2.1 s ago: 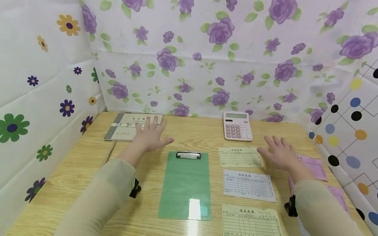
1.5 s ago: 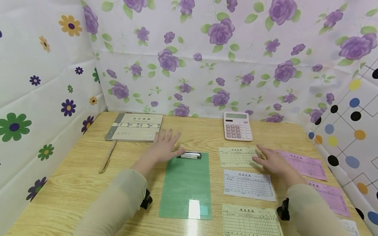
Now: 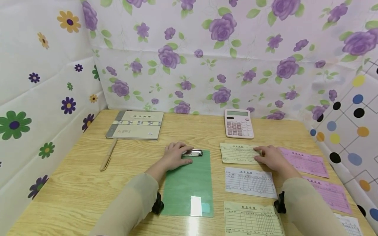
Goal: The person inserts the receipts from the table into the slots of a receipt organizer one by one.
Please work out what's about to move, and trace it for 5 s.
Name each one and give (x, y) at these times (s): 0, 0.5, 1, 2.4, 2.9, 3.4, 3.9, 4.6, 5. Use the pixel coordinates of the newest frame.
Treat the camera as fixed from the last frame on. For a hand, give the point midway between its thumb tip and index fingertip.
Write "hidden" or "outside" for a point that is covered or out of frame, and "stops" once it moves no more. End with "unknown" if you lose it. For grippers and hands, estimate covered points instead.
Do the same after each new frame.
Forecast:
yellow receipt: (242, 154) (243, 153) (245, 152) (222, 166) (203, 173) (193, 173) (191, 173) (189, 170) (188, 168)
right hand: (250, 151) (253, 148) (256, 147) (232, 155) (214, 160) (204, 163) (202, 163) (198, 164) (197, 161)

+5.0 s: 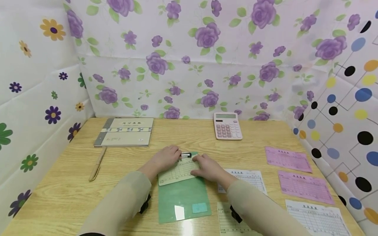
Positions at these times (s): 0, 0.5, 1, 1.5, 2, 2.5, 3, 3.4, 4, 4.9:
yellow receipt: (180, 171) (180, 167) (180, 167) (172, 166) stops
white receipt: (244, 180) (244, 180) (244, 180) (244, 180) (244, 180) (241, 180) (238, 175) (236, 173) (235, 174) (215, 160)
left hand: (179, 155) (179, 155) (178, 156) (176, 157) (171, 155) stops
right hand: (189, 164) (189, 161) (192, 159) (224, 161) (244, 173) (246, 174) (247, 174) (246, 171) (244, 167) (225, 151)

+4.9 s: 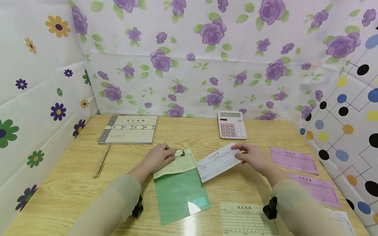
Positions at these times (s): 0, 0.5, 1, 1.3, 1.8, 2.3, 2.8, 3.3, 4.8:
white receipt: (220, 162) (199, 168) (176, 174) (176, 174) (174, 173) (174, 172) (174, 167) stops
right hand: (229, 150) (207, 154) (188, 160) (185, 162) (185, 162) (184, 160) (184, 158) (190, 159) (237, 188)

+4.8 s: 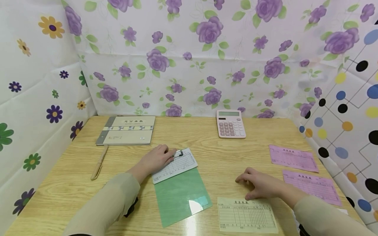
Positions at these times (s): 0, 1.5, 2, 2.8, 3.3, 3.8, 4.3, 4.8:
yellow receipt: (246, 215) (240, 195) (238, 188) (238, 184) (238, 184) (239, 174) (236, 168) (228, 162)
right hand: (236, 188) (246, 185) (249, 186) (248, 178) (247, 177) (249, 166) (248, 157) (240, 152)

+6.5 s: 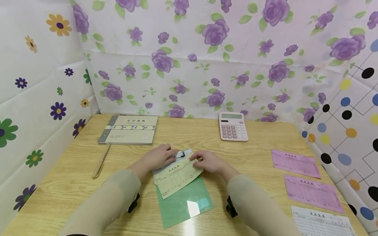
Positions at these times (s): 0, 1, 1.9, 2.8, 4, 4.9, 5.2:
yellow receipt: (178, 176) (175, 175) (174, 169) stops
right hand: (189, 161) (184, 162) (183, 157) (207, 155) (269, 152) (294, 162) (298, 162)

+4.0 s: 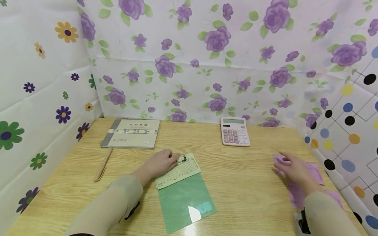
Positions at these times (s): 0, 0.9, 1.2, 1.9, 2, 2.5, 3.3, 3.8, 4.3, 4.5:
pink receipt: (300, 170) (299, 170) (299, 169) (293, 168) (293, 168) (294, 168) (288, 162) (274, 157) (249, 161) (239, 163)
right hand: (271, 156) (297, 168) (300, 167) (296, 168) (297, 168) (297, 169) (298, 159) (284, 151) (259, 151) (249, 152)

